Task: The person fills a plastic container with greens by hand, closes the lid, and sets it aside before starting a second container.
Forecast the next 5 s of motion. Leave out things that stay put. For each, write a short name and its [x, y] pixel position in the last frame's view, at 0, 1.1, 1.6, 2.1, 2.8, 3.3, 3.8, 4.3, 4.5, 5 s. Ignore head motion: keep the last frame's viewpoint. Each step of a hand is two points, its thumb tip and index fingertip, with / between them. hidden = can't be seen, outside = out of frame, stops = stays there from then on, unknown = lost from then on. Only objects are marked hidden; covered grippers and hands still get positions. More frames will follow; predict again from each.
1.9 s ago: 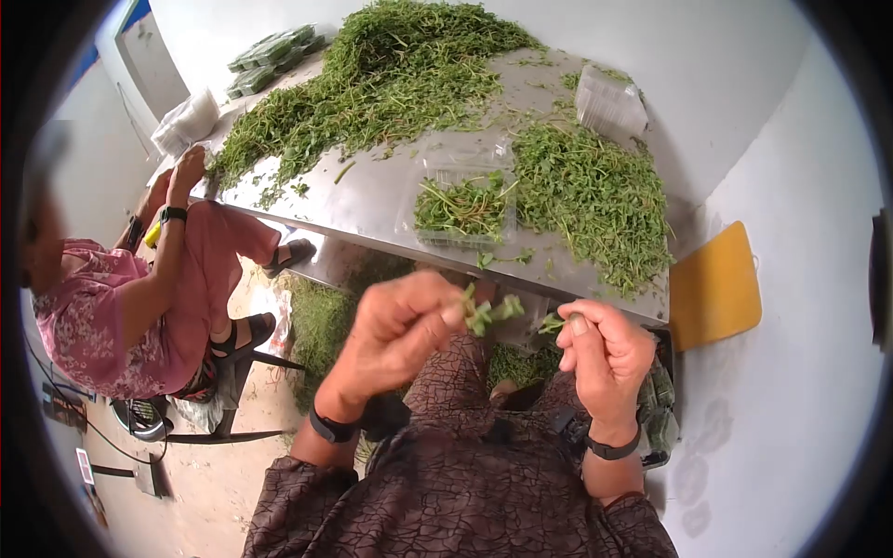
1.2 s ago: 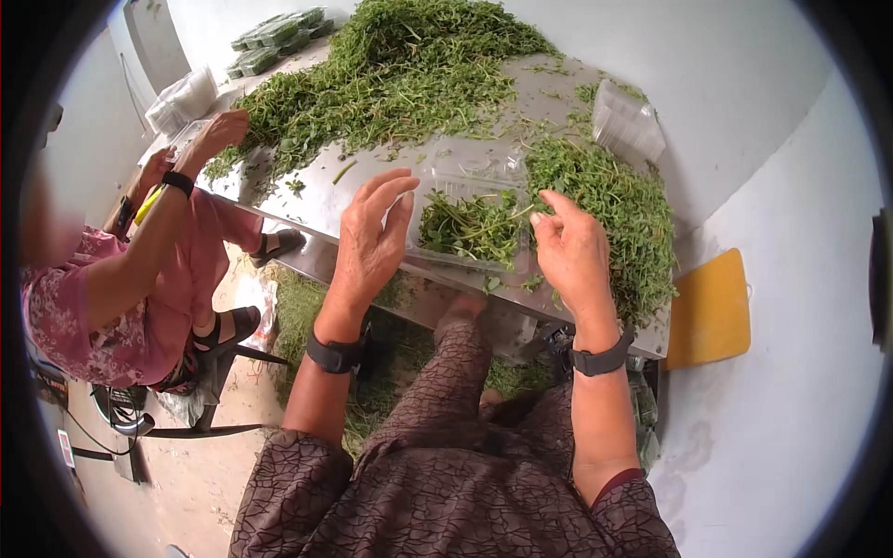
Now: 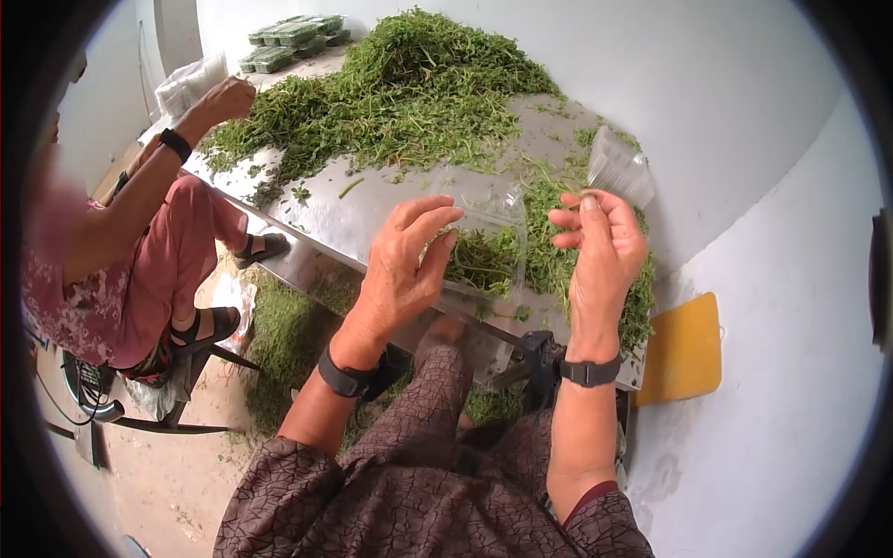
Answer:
short green stem piece: hidden [512, 316] [538, 256] hidden hidden hidden hidden hidden hidden hidden
left hand: [443, 235]/[459, 209] [483, 312]/[489, 303] [449, 236]/[464, 221] [441, 239]/[448, 229] [420, 240]/[429, 228] [454, 255]/[449, 247] [451, 279]/[461, 252] [481, 296]/[479, 274] [480, 290]/[474, 278] [513, 278]/[511, 250]
right hand: [590, 196]/[576, 191] [519, 328]/[519, 320] [549, 265]/[553, 254] [500, 281]/[499, 278] [498, 284]/[501, 268] [482, 285]/[491, 265] [503, 304]/[507, 276] [492, 306]/[498, 283] [491, 292]/[497, 286] [534, 298]/[536, 287]

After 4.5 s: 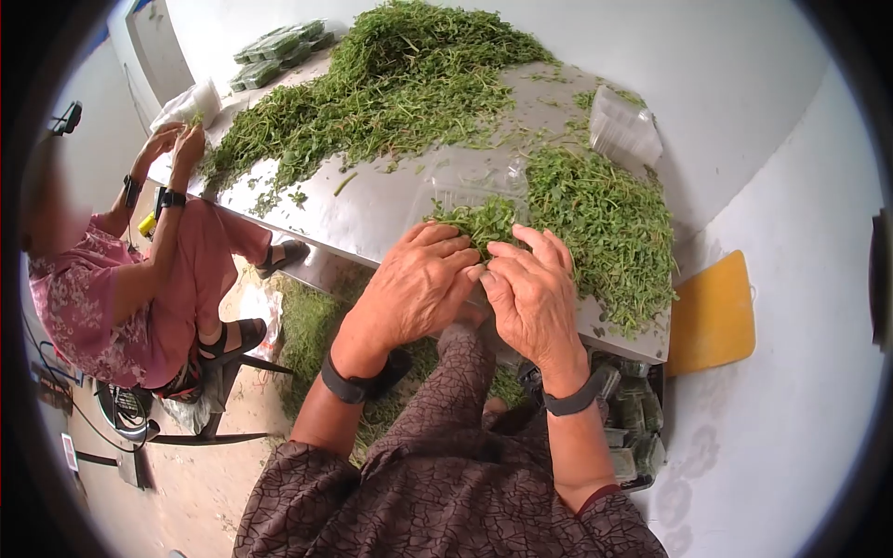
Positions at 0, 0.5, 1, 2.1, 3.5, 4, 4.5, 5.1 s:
left hand: [475, 270]/[469, 258] [510, 254]/[508, 224] [499, 233]/[498, 207] [519, 261]/[505, 230] [440, 238]/[430, 241] [433, 236]/[427, 232] [382, 211]/[394, 208] [404, 197]/[406, 189]
right hand: [485, 271]/[495, 264] [533, 272]/[537, 260] [544, 281]/[544, 276] [536, 288]/[538, 283] stops

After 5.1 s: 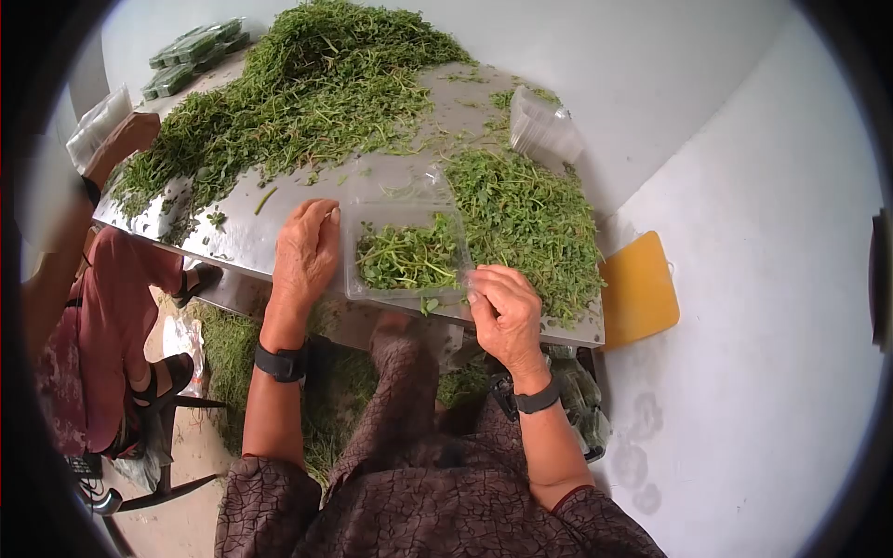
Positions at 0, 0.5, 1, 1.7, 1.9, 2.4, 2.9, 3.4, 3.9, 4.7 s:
small bunch of greens: hidden hidden hidden [538, 171] [467, 177] [398, 250] hidden hidden hidden hidden
long-stemmed leafy sprig: hidden hidden hidden hidden hidden hidden hidden hidden [555, 121] [412, 223]
left hand: [332, 211]/[333, 203] [330, 216]/[330, 212] stops
right hand: [478, 292]/[476, 287] [482, 285]/[479, 278] [529, 184]/[535, 165] [554, 156]/[546, 154] [488, 165]/[477, 159] [511, 164]/[507, 159] [499, 165]/[510, 153] [514, 155]/[520, 162] [579, 114]/[567, 118] [506, 257]/[492, 264]

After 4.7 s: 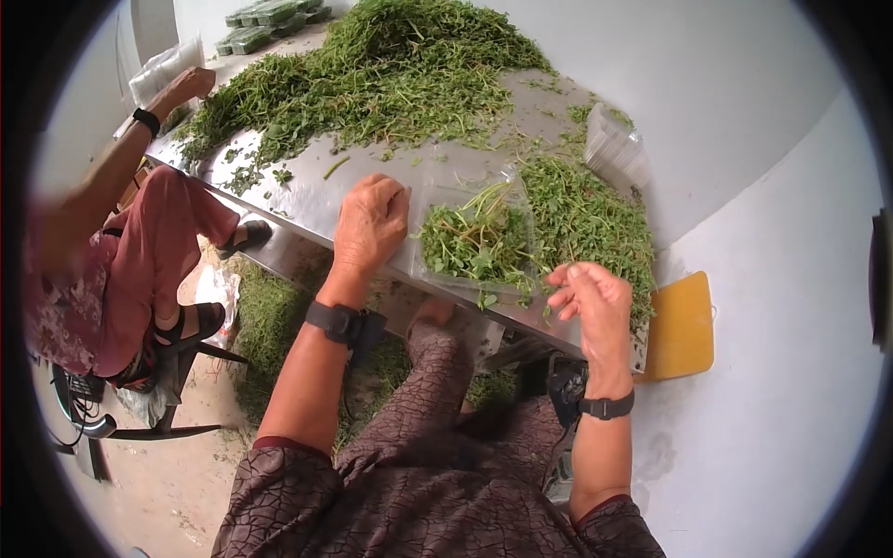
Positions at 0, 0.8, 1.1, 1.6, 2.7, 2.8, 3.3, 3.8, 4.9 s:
left hand: [402, 193]/[397, 194] [509, 241]/[498, 185] [489, 261]/[503, 232] [437, 251]/[447, 214] [469, 261]/[479, 239] [454, 240]/[466, 220] [486, 250]/[495, 226] [514, 260]/[518, 231] [455, 278]/[461, 243]
right hand: [571, 267]/[555, 271] [554, 294]/[544, 291] [552, 296]/[543, 292] [551, 294]/[541, 291] [550, 298]/[539, 293] [549, 299]/[540, 294] [547, 299]/[539, 297] [549, 297]/[540, 294] [530, 281]/[535, 256]

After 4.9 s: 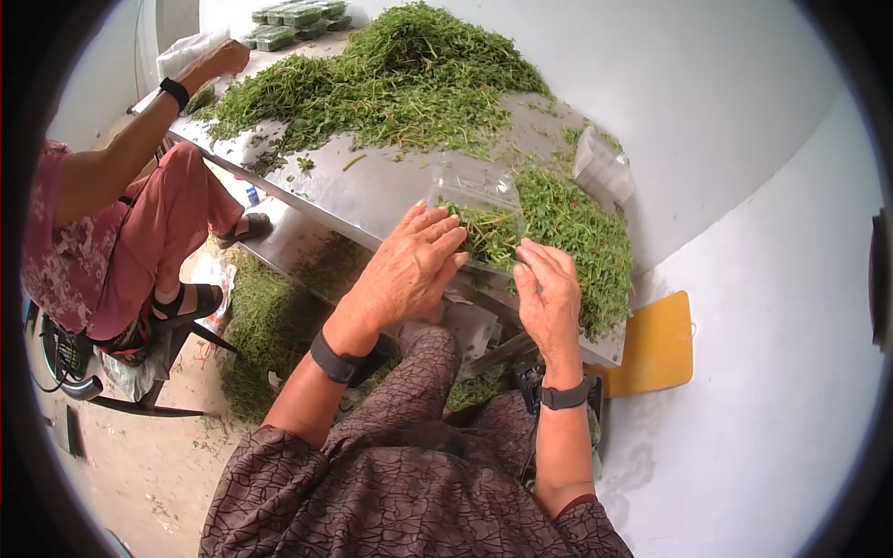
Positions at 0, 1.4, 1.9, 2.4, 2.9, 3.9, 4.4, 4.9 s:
leafy green sprig: hidden hidden hidden hidden hidden hidden [602, 159] [620, 143]
left hand: [455, 258]/[462, 229] [446, 255]/[450, 232] [469, 252]/[474, 222] [473, 252]/[476, 226] [437, 213]/[438, 193] [394, 182]/[388, 178] stops
right hand: [519, 266]/[524, 246] [500, 278]/[507, 259] [497, 246]/[509, 220] [501, 251]/[507, 228] [528, 253]/[534, 234] [556, 193]/[557, 193] [607, 169]/[605, 175] [630, 148]/[622, 149]

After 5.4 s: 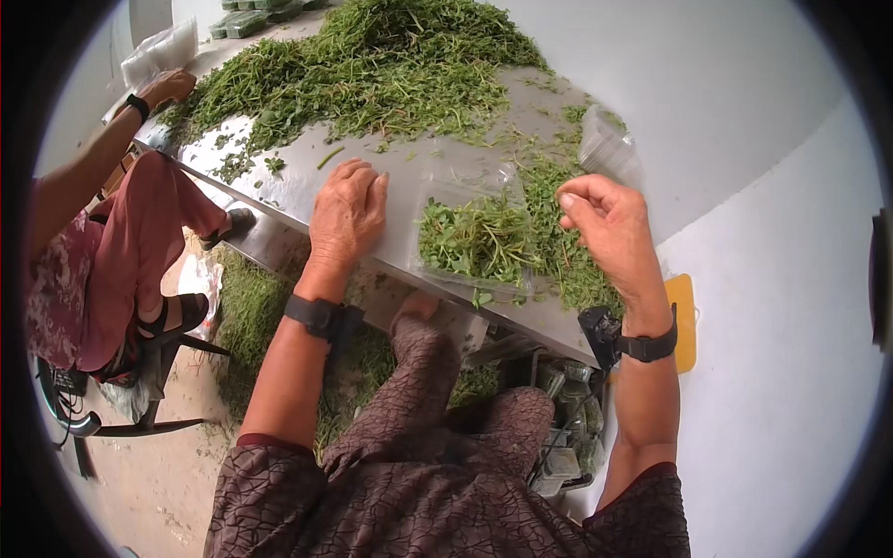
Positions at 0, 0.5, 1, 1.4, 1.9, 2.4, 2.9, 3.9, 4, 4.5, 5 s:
clear plastic clamshell container: [474, 229] [474, 229] [474, 229] [474, 229] [474, 229] [474, 229] [477, 229] [486, 226] [494, 229] [503, 232] [495, 246]
left hand: [382, 177]/[374, 181] [381, 180]/[373, 181] [382, 179]/[376, 178] [406, 216]/[416, 188] [470, 257]/[477, 216] [494, 258]/[498, 217] [429, 177]/[426, 179] [383, 176]/[372, 178] [395, 182]/[383, 176] [473, 290]/[467, 240] [456, 274]/[454, 258]
right hand: [562, 200]/[555, 201] [506, 245]/[504, 200] [497, 249]/[491, 209] [554, 305]/[558, 270] [542, 314]/[549, 277] [543, 316]/[556, 282] [527, 294]/[524, 277] [495, 296]/[516, 263] [499, 298]/[509, 274] [541, 296]/[537, 267] [554, 274]/[546, 266]

